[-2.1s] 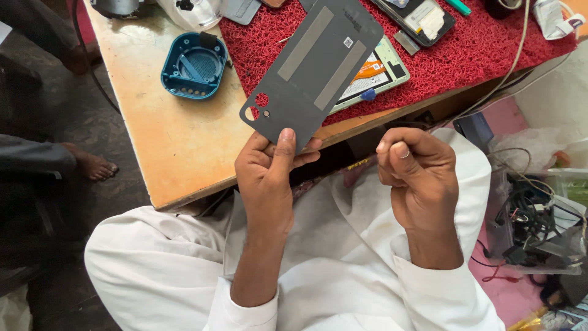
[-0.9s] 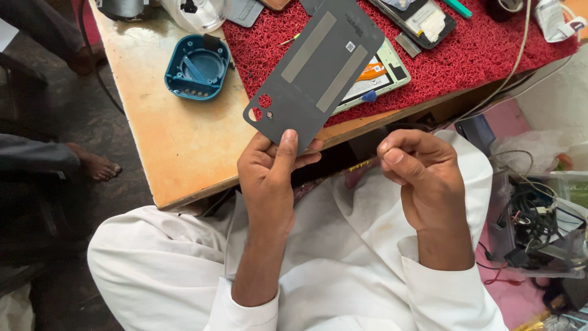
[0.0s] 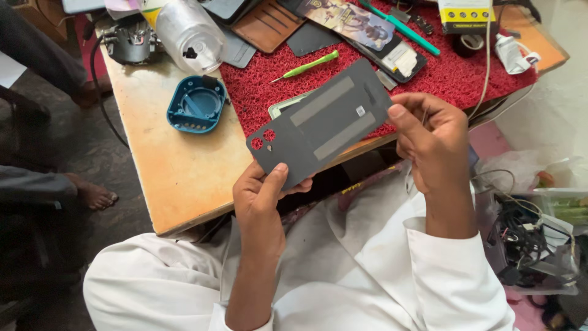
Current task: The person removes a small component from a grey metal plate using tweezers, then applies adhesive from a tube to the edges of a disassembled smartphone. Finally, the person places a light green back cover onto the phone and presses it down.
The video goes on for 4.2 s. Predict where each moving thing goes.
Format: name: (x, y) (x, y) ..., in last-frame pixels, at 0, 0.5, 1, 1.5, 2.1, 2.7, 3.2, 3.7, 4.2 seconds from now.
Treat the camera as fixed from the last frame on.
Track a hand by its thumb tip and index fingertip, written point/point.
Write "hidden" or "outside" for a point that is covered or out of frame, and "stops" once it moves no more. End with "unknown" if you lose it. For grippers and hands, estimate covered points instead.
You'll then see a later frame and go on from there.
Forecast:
grey phone back cover: (320, 122) (325, 137) (331, 141) (331, 141) (328, 145) (324, 145) (380, 214) (357, 279) (303, 229)
metal tweezers: (410, 175) (409, 178) (408, 180) (408, 180) (410, 179) (409, 180) (377, 133) (346, 87) (315, 41)
left hand: (282, 165)/(294, 159) (284, 170)/(298, 167) (291, 171)/(301, 170) (290, 170)/(299, 170) (288, 172)/(298, 171) (288, 172)/(298, 172) (300, 201)/(312, 203) (266, 289)/(284, 265) (199, 218)/(210, 194)
right hand: (393, 111)/(392, 106) (398, 119)/(393, 130) (400, 133)/(395, 138) (412, 137)/(405, 136) (414, 136)/(411, 147) (396, 138)/(394, 138) (413, 101)/(418, 110) (289, 30)/(304, 36) (433, 238)/(444, 236)

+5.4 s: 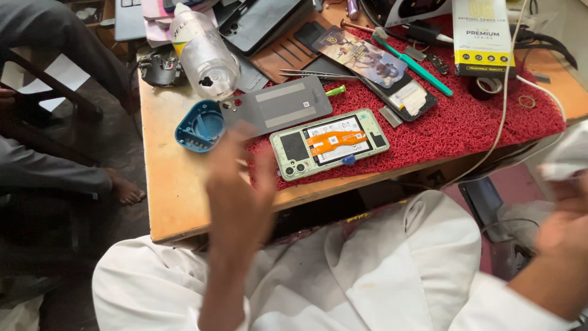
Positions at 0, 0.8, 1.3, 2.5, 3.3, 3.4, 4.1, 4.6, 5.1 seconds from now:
white adhesive tube: hidden (353, 222) (393, 194) (286, 119) (284, 117) (294, 113) (295, 191) (321, 220) (327, 194)
left hand: (272, 154)/(252, 128) (345, 237)/(350, 236) (341, 224)/(334, 226) (273, 177)/(262, 156) (274, 178)/(263, 158) (275, 178)/(263, 158) (292, 205)/(288, 171) (312, 229)/(320, 196) (324, 207)/(323, 166)

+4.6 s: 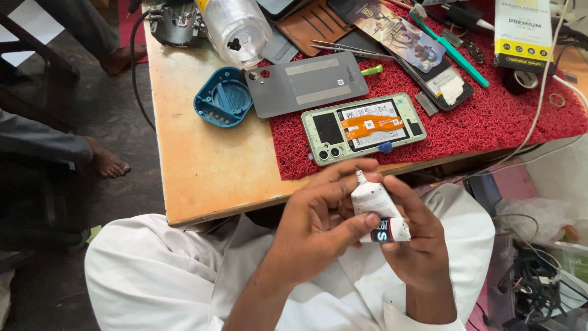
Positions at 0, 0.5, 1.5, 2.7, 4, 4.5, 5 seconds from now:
white adhesive tube: (377, 211) (387, 185) (384, 136) (332, 100) (335, 99) (329, 99) (315, 104)
left hand: (372, 221)/(379, 186) (382, 198)/(383, 154) (390, 190)/(356, 123) (301, 146)/(299, 138) (312, 153)/(299, 136) (326, 166)/(298, 130) (324, 166)/(300, 134)
right hand: (390, 238)/(385, 183) (391, 214)/(399, 167) (400, 155)/(400, 120) (342, 102)/(329, 85) (338, 98)/(330, 89) (338, 100)/(325, 88) (334, 104)/(311, 88)

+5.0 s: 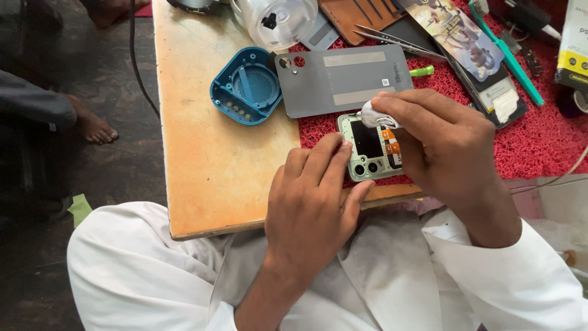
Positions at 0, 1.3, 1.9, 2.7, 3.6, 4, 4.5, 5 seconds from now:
white adhesive tube: (377, 115) (411, 100) (405, 105) (417, 102) (429, 102) (438, 100) (448, 99) (460, 98)
right hand: (399, 118)/(379, 96) (440, 129)/(405, 109) (412, 112)/(411, 83) (422, 106)/(430, 82) (432, 103)/(446, 88) (441, 103)/(455, 87) (453, 101)/(467, 87) (467, 102)/(480, 89)

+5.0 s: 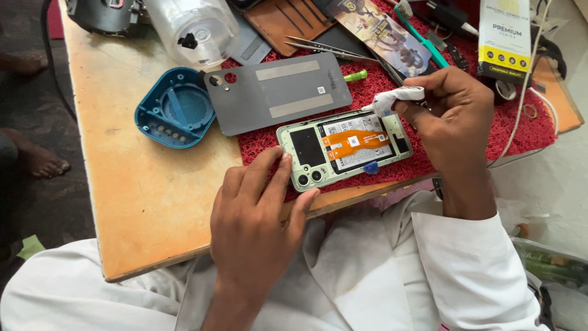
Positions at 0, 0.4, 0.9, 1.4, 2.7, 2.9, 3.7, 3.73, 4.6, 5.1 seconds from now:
white adhesive tube: (394, 99) (411, 98) (424, 96) (428, 96) (435, 116) (435, 120) (441, 132) (441, 132) (450, 149) (456, 150)
right hand: (401, 102)/(410, 89) (417, 101)/(427, 87) (429, 99)/(440, 86) (434, 98)/(444, 85) (441, 118)/(449, 107) (441, 123)/(450, 111) (443, 138)/(461, 126) (444, 138)/(461, 127) (452, 154)/(470, 140) (460, 158)/(474, 138)

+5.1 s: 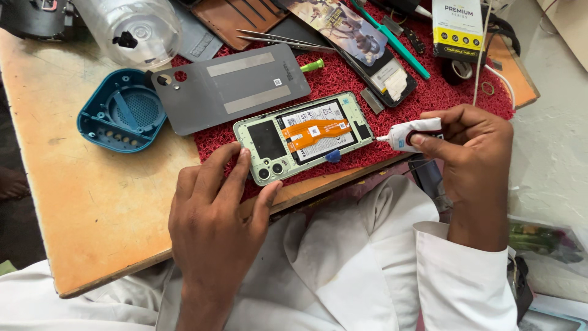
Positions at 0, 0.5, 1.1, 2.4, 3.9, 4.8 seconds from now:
white adhesive tube: (411, 132) (418, 141) (289, 116) (270, 117) (271, 132) (278, 147)
left hand: (272, 185)/(242, 154) (266, 202)/(202, 126) (261, 202)/(185, 116) (266, 202)/(178, 123) stops
right hand: (416, 140)/(426, 119) (426, 140)/(424, 126) (292, 121)/(304, 120) (269, 114)/(272, 106) (272, 133)/(273, 119) (278, 147)/(280, 132)

